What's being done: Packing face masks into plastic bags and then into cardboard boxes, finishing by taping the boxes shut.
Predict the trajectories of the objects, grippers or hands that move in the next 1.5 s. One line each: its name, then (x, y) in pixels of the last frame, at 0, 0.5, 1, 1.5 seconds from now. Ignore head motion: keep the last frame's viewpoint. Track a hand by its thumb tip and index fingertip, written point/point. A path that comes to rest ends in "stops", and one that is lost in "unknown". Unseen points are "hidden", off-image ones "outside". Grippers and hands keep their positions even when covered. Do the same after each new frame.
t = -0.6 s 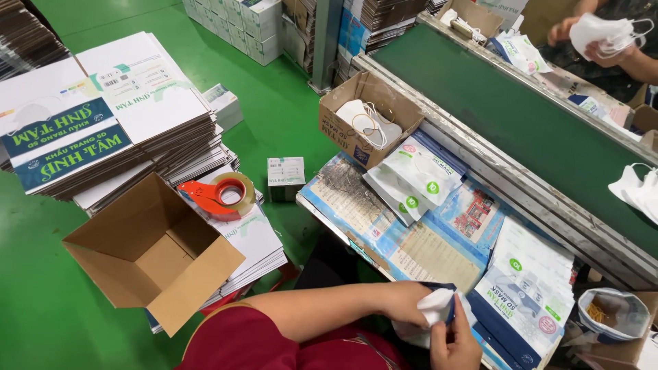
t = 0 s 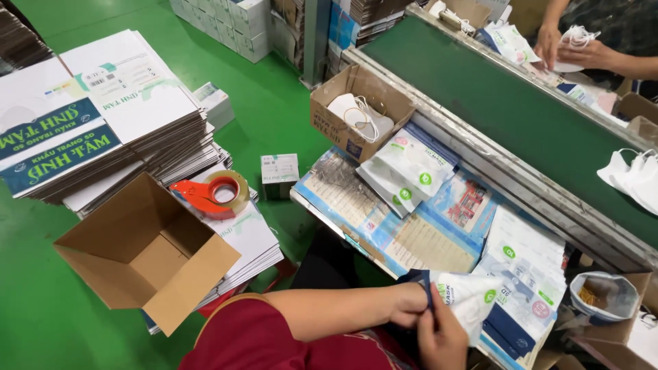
white and navy plastic mask bag: (460, 299) (447, 358) (441, 320) (438, 184)
left hand: (450, 309)/(463, 313) (431, 356)/(437, 352) (431, 301)/(420, 290) (437, 184)/(423, 154)
right hand: (424, 316)/(433, 291) (447, 356)/(449, 337) (467, 310)/(471, 309) (459, 180)/(475, 187)

